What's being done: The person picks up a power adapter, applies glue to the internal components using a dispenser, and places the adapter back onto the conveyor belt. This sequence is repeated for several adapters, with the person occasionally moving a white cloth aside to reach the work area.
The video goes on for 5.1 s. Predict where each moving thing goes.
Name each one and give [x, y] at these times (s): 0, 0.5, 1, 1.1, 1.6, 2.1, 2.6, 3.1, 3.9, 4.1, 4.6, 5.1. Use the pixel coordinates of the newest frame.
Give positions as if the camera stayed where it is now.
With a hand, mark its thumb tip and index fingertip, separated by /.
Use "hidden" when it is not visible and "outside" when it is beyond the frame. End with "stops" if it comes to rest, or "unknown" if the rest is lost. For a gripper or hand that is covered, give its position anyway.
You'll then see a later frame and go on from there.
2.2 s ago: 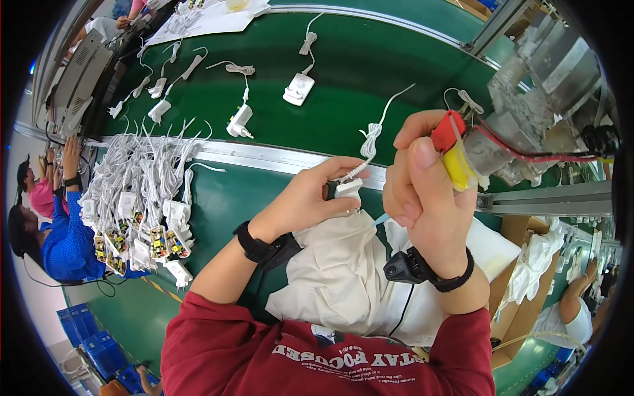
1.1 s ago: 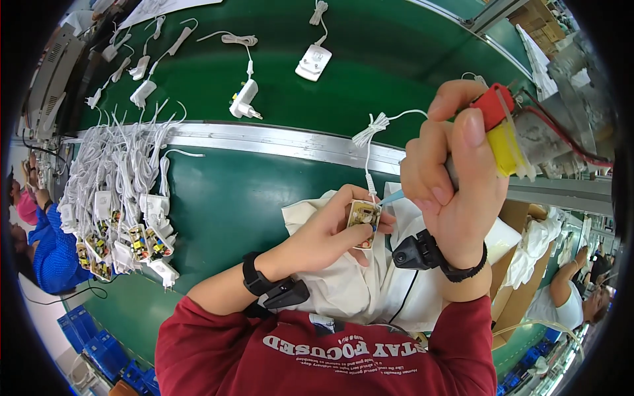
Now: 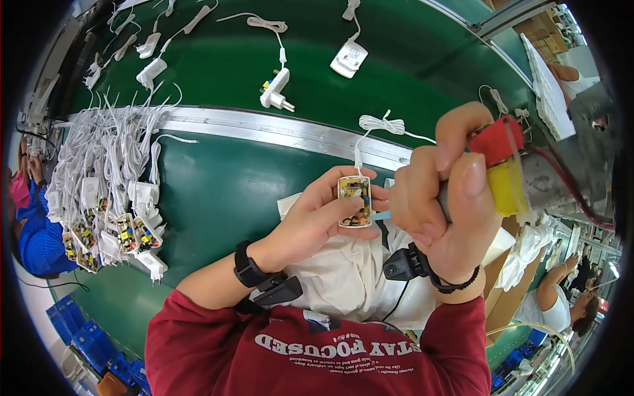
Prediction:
glue dispenser with red switch and blue nozzle: [520, 184] [521, 188] [511, 196] [515, 189] [531, 182] [487, 156] [435, 138] [428, 125] [448, 114] [450, 113] [445, 123] [449, 135]
white power adapter with cord: [355, 202] [356, 202] [365, 206] [366, 206] [435, 188] [487, 174] [523, 162] stops
white power adapter with cord and loose circuit board: [349, 59] [349, 59] [349, 59] [349, 59] [349, 59] [379, 63] [390, 64] [386, 54] [409, 62] [415, 65] [429, 71] [436, 45]
left hand: [358, 196]/[371, 175] [356, 191]/[374, 174] [357, 188]/[381, 178] [357, 187]/[381, 177] [466, 136]/[467, 118] [410, 77]/[404, 62] [382, 78]/[374, 59] [379, 51]/[384, 24] [418, 79]/[425, 66] [449, 73]/[447, 59] [409, 74]/[403, 64] [408, 55]/[433, 59]
right hand: [480, 151]/[444, 150] [470, 166]/[439, 160] [464, 173]/[427, 158] [468, 156]/[425, 140] [485, 142]/[442, 126] [437, 148]/[414, 123] [434, 162]/[426, 103] [430, 162]/[422, 94] [458, 154]/[436, 88] [461, 149]/[438, 87] [455, 159]/[430, 92] [451, 161]/[441, 91]

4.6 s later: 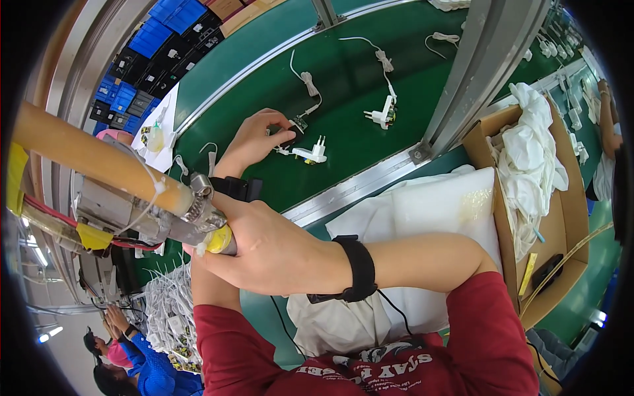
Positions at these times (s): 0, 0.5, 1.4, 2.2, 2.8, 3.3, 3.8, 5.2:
glue dispenser with red switch and blue nozzle: [208, 232] [212, 235] [248, 169] [258, 124] [275, 138] [244, 212] [229, 255] [239, 223]
white power adapter with cord and loose circuit board: [288, 127] [251, 128] [99, 287] [138, 319] hidden hidden hidden hidden
white power adapter with cord: [311, 153] [311, 153] [311, 153] [311, 153] [311, 153] [311, 153] [395, 126] hidden
left hand: [291, 136]/[285, 131] [248, 151]/[252, 143] [89, 305]/[88, 301] [125, 328]/[126, 327] [135, 358]/[135, 352] [92, 339]/[87, 311] [401, 134]/[396, 110] [285, 111]/[265, 121]
right hand: [197, 256]/[203, 221] [200, 256]/[198, 222] [234, 187]/[242, 193] [254, 144]/[258, 153] [268, 158]/[265, 166] [217, 235]/[227, 234] [202, 292]/[202, 267] [209, 252]/[208, 233]

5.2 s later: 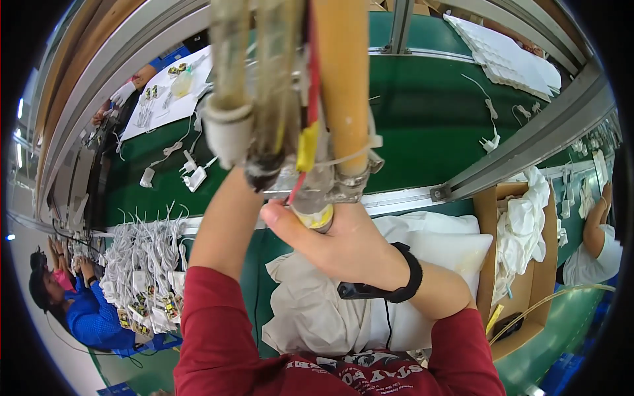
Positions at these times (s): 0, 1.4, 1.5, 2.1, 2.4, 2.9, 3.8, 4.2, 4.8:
glue dispenser with red switch and blue nozzle: [311, 198] [336, 181] [334, 181] [345, 178] [363, 159] [347, 162] [334, 187] [332, 186] [332, 200]
white power adapter with cord: [195, 179] [195, 179] [195, 179] [283, 167] [340, 235] [343, 250] [330, 238] [329, 239] hidden
left hand: [336, 111]/[309, 112] [146, 249]/[127, 235] [150, 239]/[130, 225] [270, 172]/[271, 165] [331, 233]/[340, 217] [338, 256]/[347, 226] [322, 240]/[332, 218] [320, 239]/[333, 217] unknown
right hand: [269, 217]/[264, 196] [289, 191]/[293, 201] [289, 192]/[293, 202] [291, 190]/[299, 192] [310, 168]/[315, 171] [306, 170]/[314, 170] [294, 188]/[306, 189] [293, 187]/[304, 184] [289, 206]/[303, 204]

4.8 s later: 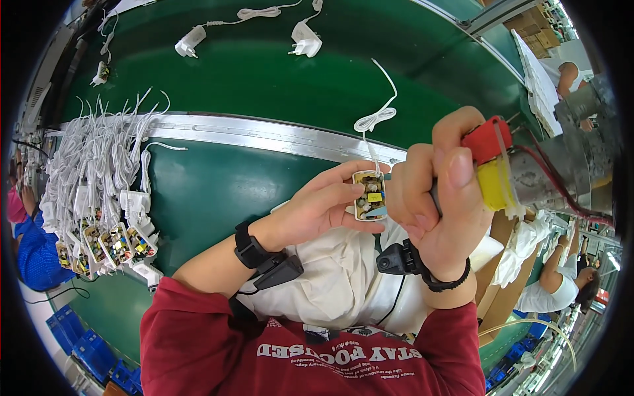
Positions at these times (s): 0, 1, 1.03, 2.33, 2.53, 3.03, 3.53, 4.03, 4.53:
glue dispenser with red switch and blue nozzle: [510, 181] [523, 158] [523, 155] [528, 153] [540, 148] [518, 151] [512, 157] [498, 180] [499, 186]
white power adapter with cord: [306, 40] [306, 40] [306, 40] [343, 156] [362, 185] [367, 215] [368, 217] [357, 198] [364, 200]
right hand: [436, 154]/[423, 152] [470, 123]/[438, 110] [469, 121]/[435, 108] [482, 121]/[455, 113] [497, 114]/[466, 107] [471, 122]/[453, 120] [463, 128]/[442, 124] [425, 161]/[424, 158] [424, 160]/[416, 152]

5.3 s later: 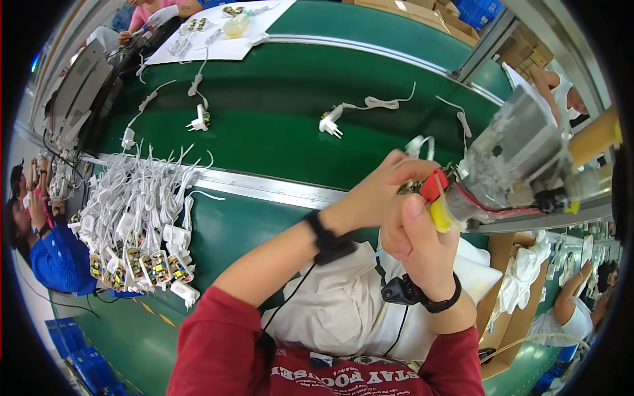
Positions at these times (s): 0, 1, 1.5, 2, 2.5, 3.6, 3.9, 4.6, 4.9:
glue dispenser with red switch and blue nozzle: [456, 206] [480, 182] [466, 188] [470, 197] [459, 202] [462, 202] [456, 200] [473, 186] [459, 196]
white power adapter with cord: [408, 183] [407, 170] [407, 170] hidden hidden hidden hidden hidden hidden
white power adapter with cord: [331, 122] [367, 245] [375, 239] [368, 233] [358, 230] [374, 177] [361, 164] stops
white power adapter with cord: [200, 119] [200, 119] [200, 119] [200, 119] [200, 119] [200, 119] [200, 119] [353, 246] [358, 261]
left hand: [421, 202]/[428, 174] [376, 250]/[381, 230] [374, 263]/[387, 234] [369, 248]/[380, 229] [364, 241]/[377, 223] [390, 185]/[387, 164] [322, 117]/[295, 100] [359, 240]/[367, 227] [369, 262]/[378, 246]
right hand: [407, 200]/[393, 186] [435, 167]/[420, 162] [415, 179]/[418, 180] [419, 191]/[415, 191] [409, 196]/[406, 193] [423, 185]/[401, 182] [409, 188]/[397, 184] [434, 169]/[414, 170] [422, 179]/[405, 180]

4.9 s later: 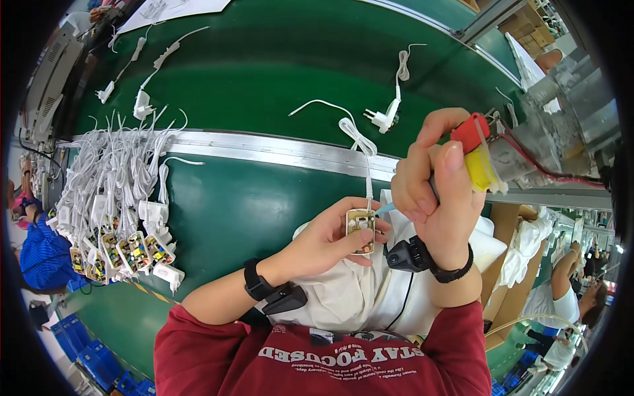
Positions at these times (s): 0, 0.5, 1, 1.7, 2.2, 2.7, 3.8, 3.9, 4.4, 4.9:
glue dispenser with red switch and blue nozzle: [496, 162] [492, 165] [489, 189] [475, 201] [484, 192] [490, 181] [504, 166] [510, 163] [501, 163] [493, 172]
white power adapter with cord: [360, 231] [359, 225] [344, 212] [345, 216] [348, 217] [380, 85] [401, 118] stops
white power adapter with cord: [143, 105] [143, 105] [143, 105] [143, 105] [143, 105] [143, 105] [311, 185] [340, 202] [359, 233] [360, 236]
left hand: [371, 231]/[379, 211] [369, 239]/[380, 212] [353, 211]/[365, 192] [353, 208]/[371, 189] [355, 210]/[374, 192] [387, 114]/[384, 89] [325, 171]/[328, 158] [340, 185]/[343, 171] [369, 240]/[376, 210] [367, 246]/[378, 215]
right hand: [455, 135]/[425, 135] [443, 143]/[425, 143] [435, 168]/[418, 159] [430, 194]/[408, 174] [429, 187]/[405, 154] [445, 160]/[406, 146] [453, 144]/[426, 134] [459, 139]/[432, 130] [460, 139]/[427, 137] [453, 145]/[423, 148]

